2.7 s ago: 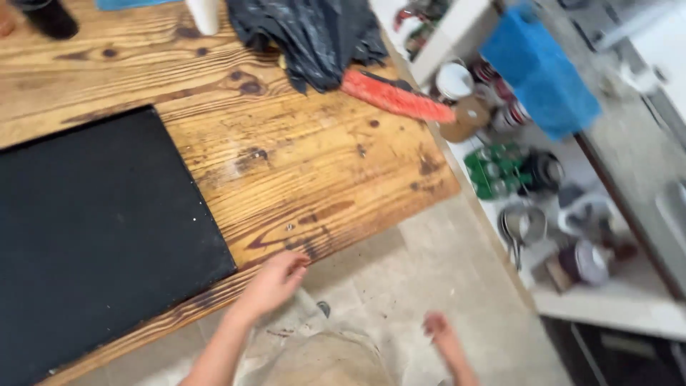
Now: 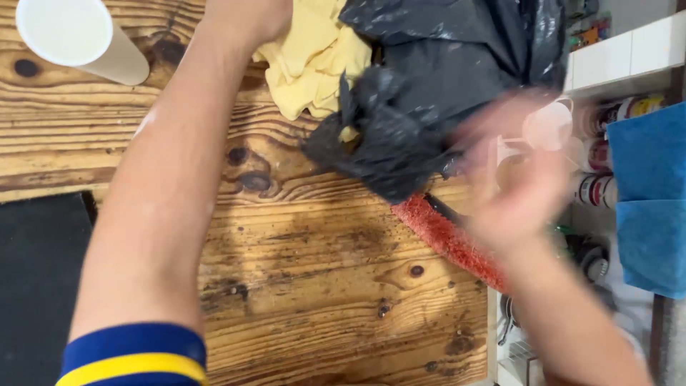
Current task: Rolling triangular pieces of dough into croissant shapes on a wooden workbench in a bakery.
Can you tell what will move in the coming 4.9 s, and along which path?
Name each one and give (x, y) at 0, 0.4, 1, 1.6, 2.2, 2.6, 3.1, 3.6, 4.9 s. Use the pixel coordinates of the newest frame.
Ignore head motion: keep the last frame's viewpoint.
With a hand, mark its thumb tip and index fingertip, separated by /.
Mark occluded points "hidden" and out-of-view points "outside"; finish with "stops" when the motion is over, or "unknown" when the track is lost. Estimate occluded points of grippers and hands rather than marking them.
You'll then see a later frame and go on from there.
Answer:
pile of yellow dough triangles: hidden (305, 54) (304, 73) (318, 233) (330, 333) (331, 333) (327, 347) (324, 315) (247, 251)
black plastic bag: (445, 80) (473, 62) (415, 255) stops
small thin dough roll: hidden (332, 143) (332, 143) hidden hidden hidden (392, 373) hidden outside
right hand: (463, 155)/(470, 149) (367, 51)/(368, 20) outside/(318, 9) (322, 185)/(334, 184) outside (361, 365)/(392, 321) (365, 378)/(410, 346) (361, 315)/(372, 296) (297, 261)/(304, 230)

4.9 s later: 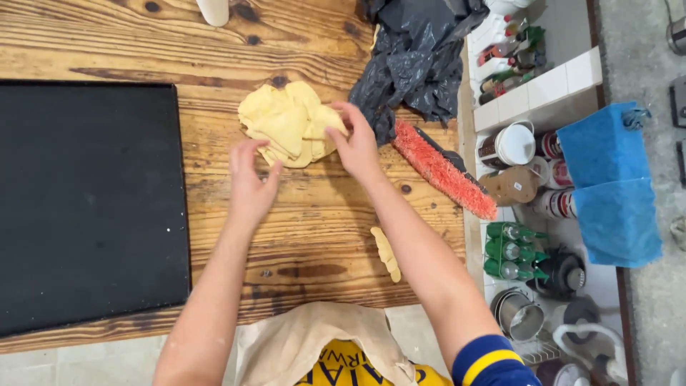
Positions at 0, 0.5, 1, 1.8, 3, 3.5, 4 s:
dough triangle for a plump croissant: hidden (329, 207) (334, 239) (340, 257) (287, 250) (274, 232) (285, 255)
left hand: (281, 165)/(267, 141) (337, 220)/(326, 205) (322, 258)/(315, 257) (310, 278)/(312, 267) (286, 296)/(293, 284) (264, 238)/(244, 215) (262, 231)/(257, 204)
right hand: (325, 130)/(333, 103) (337, 211)/(337, 186) (346, 226)/(339, 223) (355, 238)/(367, 231) (321, 273)/(319, 263) (283, 233)/(280, 200) (283, 276)/(274, 241)

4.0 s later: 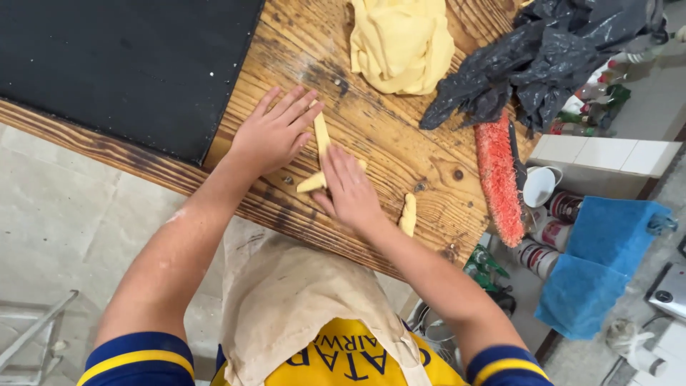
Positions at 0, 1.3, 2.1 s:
pile of yellow dough triangles: (401, 43) (391, 28) (398, 35)
dough triangle for a plump croissant: (323, 172) (313, 65) (311, 93)
left hand: (312, 134)/(323, 101) (316, 110)/(315, 67) (308, 114)/(308, 93)
right hand: (309, 191)/(319, 151) outside (318, 102)/(322, 88)

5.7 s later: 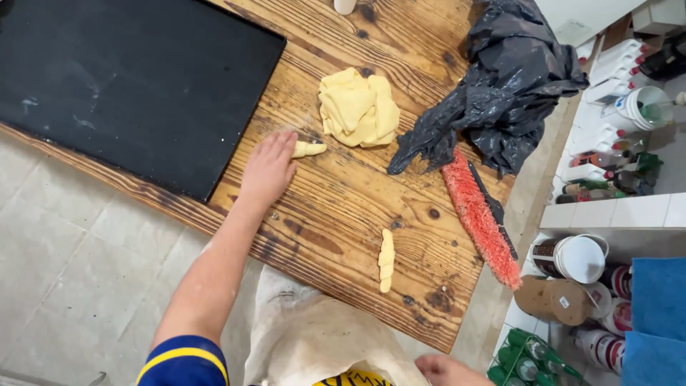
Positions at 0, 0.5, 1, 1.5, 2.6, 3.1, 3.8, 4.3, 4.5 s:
dough triangle for a plump croissant: (300, 149) (296, 158) (294, 161) (292, 156) stops
dough triangle for a slim croissant: hidden hidden hidden hidden hidden (337, 104) (332, 153) (312, 196) (314, 194)
left hand: (297, 164)/(298, 135) (295, 170)/(290, 148) (278, 167)/(286, 150) (233, 179)/(242, 169) (241, 181)/(250, 169) (248, 177)/(256, 163) (324, 167)/(339, 148) (299, 206)/(314, 187) (278, 223)/(313, 187)
right hand: (421, 377)/(406, 371) (331, 233)/(332, 211) (313, 171)/(315, 161) (349, 96)/(345, 77) (323, 107)/(331, 109) (336, 112)/(337, 114) (335, 149)/(339, 128) (347, 188)/(332, 178) (342, 196)/(347, 177)

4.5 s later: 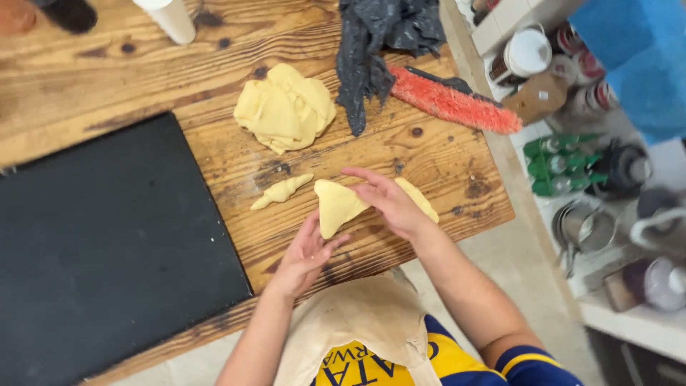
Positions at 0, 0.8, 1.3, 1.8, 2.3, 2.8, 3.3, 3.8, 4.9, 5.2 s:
dough triangle for a slim croissant: (337, 206) (354, 223) (346, 226) (352, 226) (363, 236) (406, 247) (416, 246) (415, 224) (340, 230) (331, 218)
left hand: (337, 254)/(329, 202) (339, 239)/(327, 226) (329, 223)/(332, 211) (300, 233)/(317, 221) (346, 255)/(310, 235) (390, 254)/(389, 249) (394, 266)/(393, 260) (362, 276)/(363, 265) (370, 270)/(357, 249) (321, 221)/(296, 204)
right hand: (358, 187)/(344, 168) (361, 214)/(354, 199) (372, 204)/(361, 195) (374, 199)/(362, 200) (367, 216)/(359, 200) (401, 211)/(381, 229) (399, 227)/(396, 215) (418, 184)/(417, 178) (374, 256)/(355, 248) (341, 221)/(329, 191)

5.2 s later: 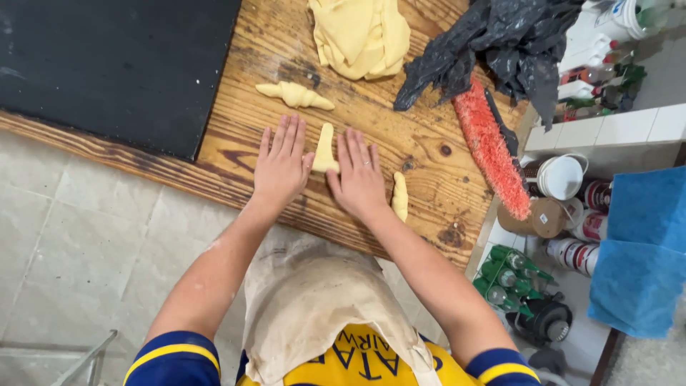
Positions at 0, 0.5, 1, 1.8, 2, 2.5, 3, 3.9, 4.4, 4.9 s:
dough triangle for a slim croissant: (325, 157) (327, 182) (326, 180) (321, 164) (324, 170) (313, 131) (332, 128) (333, 129) (349, 141) (353, 141)
left hand: (311, 154)/(302, 122) (321, 161)/(334, 139) (319, 170)/(334, 147) (321, 166)/(334, 143) (323, 169)/(335, 144) (268, 119)/(272, 90) (331, 164)/(336, 142) (214, 139)/(221, 129) (338, 161)/(343, 142) (333, 160)/(342, 148)
right hand: (328, 170)/(339, 135) (314, 218)/(319, 181) (331, 196)/(326, 181) (340, 177)/(329, 155) (332, 182)/(327, 174) (300, 105)/(318, 66) (393, 93)/(406, 64) (353, 28)/(358, 8) (356, 153)/(359, 147) (376, 150)/(375, 150)

